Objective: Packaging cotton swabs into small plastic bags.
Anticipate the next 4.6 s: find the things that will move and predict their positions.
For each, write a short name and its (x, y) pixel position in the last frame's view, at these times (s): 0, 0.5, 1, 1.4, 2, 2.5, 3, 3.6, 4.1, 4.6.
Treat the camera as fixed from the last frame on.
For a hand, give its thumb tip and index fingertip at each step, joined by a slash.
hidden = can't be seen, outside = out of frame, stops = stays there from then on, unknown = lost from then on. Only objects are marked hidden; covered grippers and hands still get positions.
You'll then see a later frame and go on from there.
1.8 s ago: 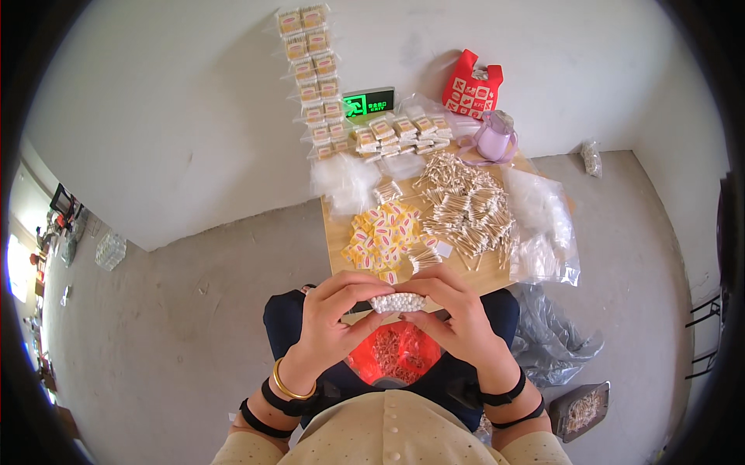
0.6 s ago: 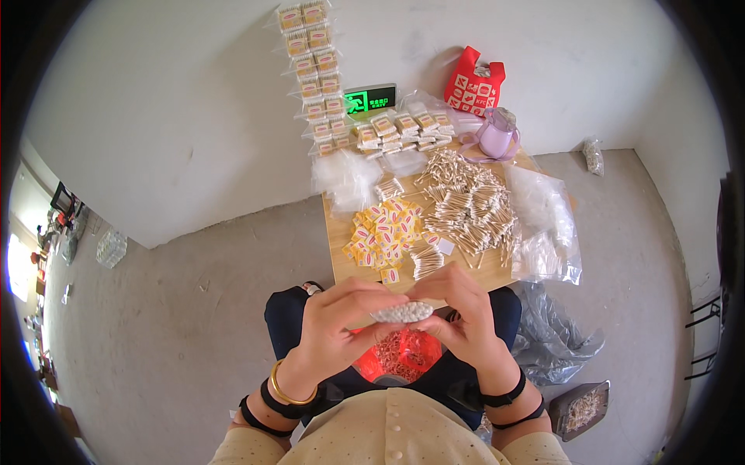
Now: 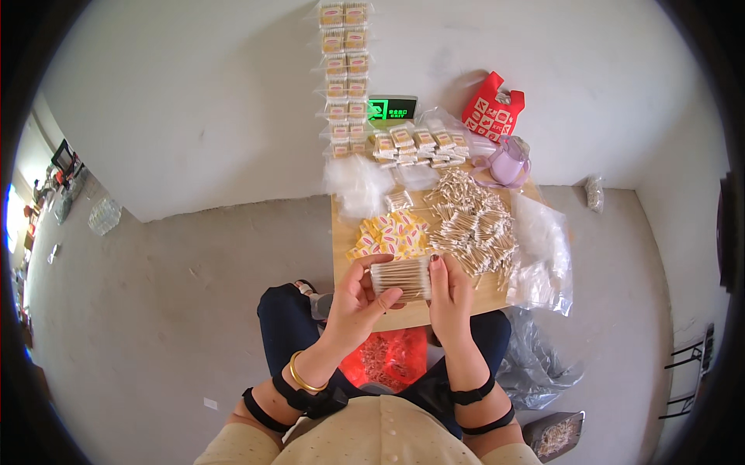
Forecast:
small clear bag of cotton swabs: (400, 279) (383, 290) (377, 289) (377, 286) (370, 306) (369, 300) (385, 300) (392, 304) (374, 272) (393, 322)
left hand: (397, 289)/(388, 256) (370, 268)/(371, 275) (372, 274)/(366, 280) (364, 263)/(368, 276) (376, 279)/(376, 286) (383, 308)/(374, 298) (357, 319)/(348, 305) (365, 321)/(360, 316) (371, 277)/(373, 263) (397, 329)/(403, 296)
right hand: (434, 259)/(429, 278) (404, 278)/(401, 287) (398, 266)/(408, 285) (396, 271)/(403, 286) (381, 278)/(393, 285) (372, 282)/(383, 284) (386, 291)/(394, 295) (394, 289)/(401, 293) (396, 292)/(390, 288) (380, 322)/(376, 309)

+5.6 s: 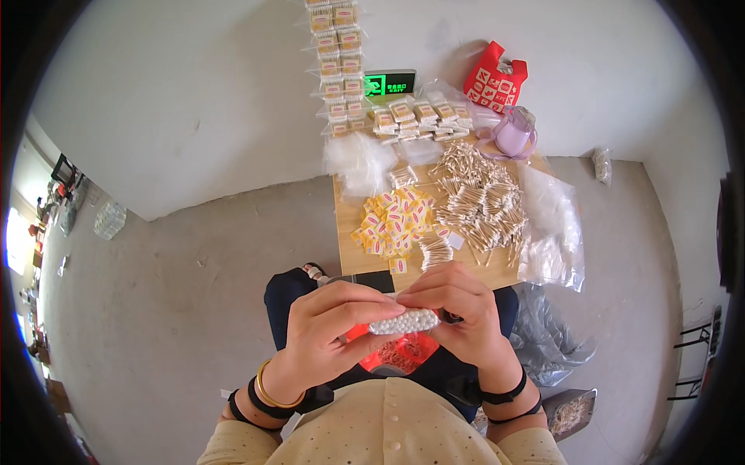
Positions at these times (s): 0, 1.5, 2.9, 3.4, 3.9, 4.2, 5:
small clear bag of cotton swabs: (403, 322) (401, 319) (397, 300) (402, 304) (391, 313) (399, 322) (388, 293)
left hand: (394, 333)/(398, 312) (389, 331)/(384, 306) (385, 294)/(373, 267) (387, 298)/(385, 280) (389, 327)/(391, 300) (397, 333)/(394, 306) (382, 283)/(371, 267)
right hand: (416, 321)/(404, 299) (407, 332)/(414, 301) (404, 299)/(403, 292) (401, 304)/(406, 290) (404, 324)/(406, 302) (399, 334)/(411, 309) (403, 302)/(399, 268)

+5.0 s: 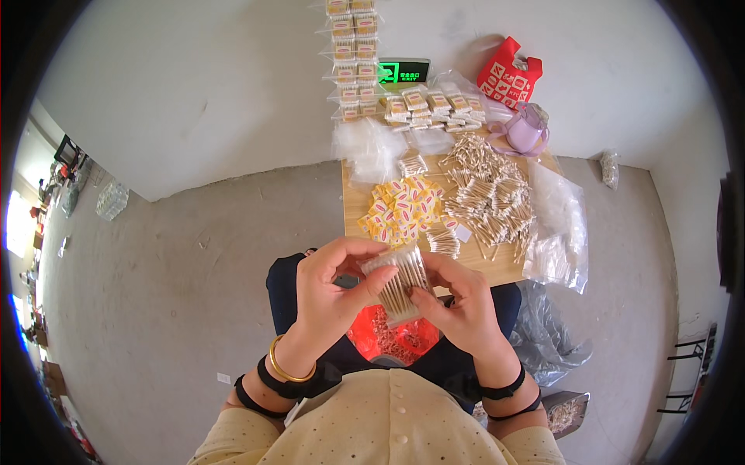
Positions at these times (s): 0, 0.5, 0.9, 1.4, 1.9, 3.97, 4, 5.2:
small clear bag of cotton swabs: (398, 282) (392, 277) (388, 283) (388, 282) (391, 287) (363, 251) (363, 251) (368, 234)
left hand: (393, 273)/(382, 255) (385, 267)/(364, 233) (379, 271)/(355, 232) (382, 270)/(357, 236) (390, 289)/(362, 247) (375, 256)/(375, 240) (374, 254)/(374, 237) (358, 246)/(365, 237)
right hand: (413, 293)/(411, 257) (408, 284)/(407, 257) (404, 287)/(399, 262) (401, 289)/(400, 275) (405, 296)/(400, 280) (398, 260)/(402, 264) (398, 256)/(402, 260) (400, 214)/(391, 228)

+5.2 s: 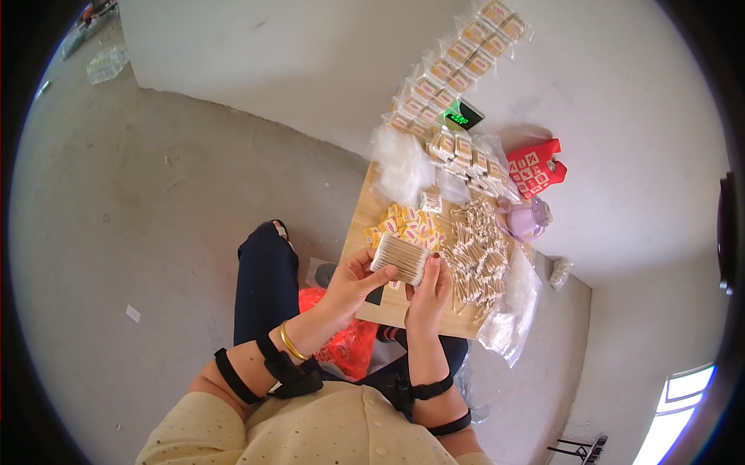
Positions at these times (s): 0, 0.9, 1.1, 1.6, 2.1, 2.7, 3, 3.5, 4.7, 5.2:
small clear bag of cotton swabs: (399, 258) (380, 283) (393, 281) (403, 292) (427, 349) (430, 356) (422, 332) (391, 302) (425, 243) (429, 243)
left hand: (392, 267)/(395, 259) (325, 259)/(330, 257) (334, 266)/(339, 264) (406, 301)/(401, 252) (404, 349)/(455, 314) (412, 349)/(451, 326) (414, 338)/(435, 304) (379, 316)/(367, 308) (374, 305)/(366, 306) (382, 328)/(375, 322)
right hand: (437, 254)/(421, 261) (379, 278)/(386, 284) (402, 273)/(404, 279) (407, 311)/(400, 298) (397, 338)/(401, 321) (397, 340)/(402, 319) (404, 335)/(407, 318) (373, 319)/(378, 316) (421, 254)/(419, 253) (414, 311)/(422, 296)

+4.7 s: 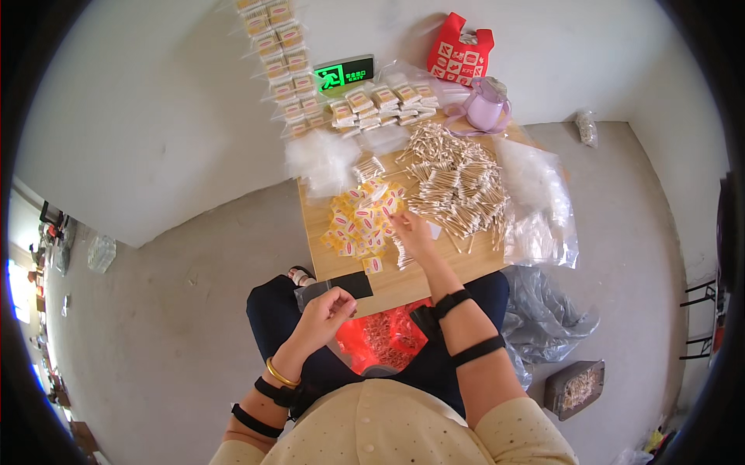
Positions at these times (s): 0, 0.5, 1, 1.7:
left hand: (352, 302)/(351, 306) (387, 314)/(382, 311) (400, 288)/(397, 272) (401, 266)/(400, 258)
right hand: (391, 220)/(392, 220) (421, 277)/(417, 258) (420, 268)/(416, 254) (420, 269)/(417, 252)

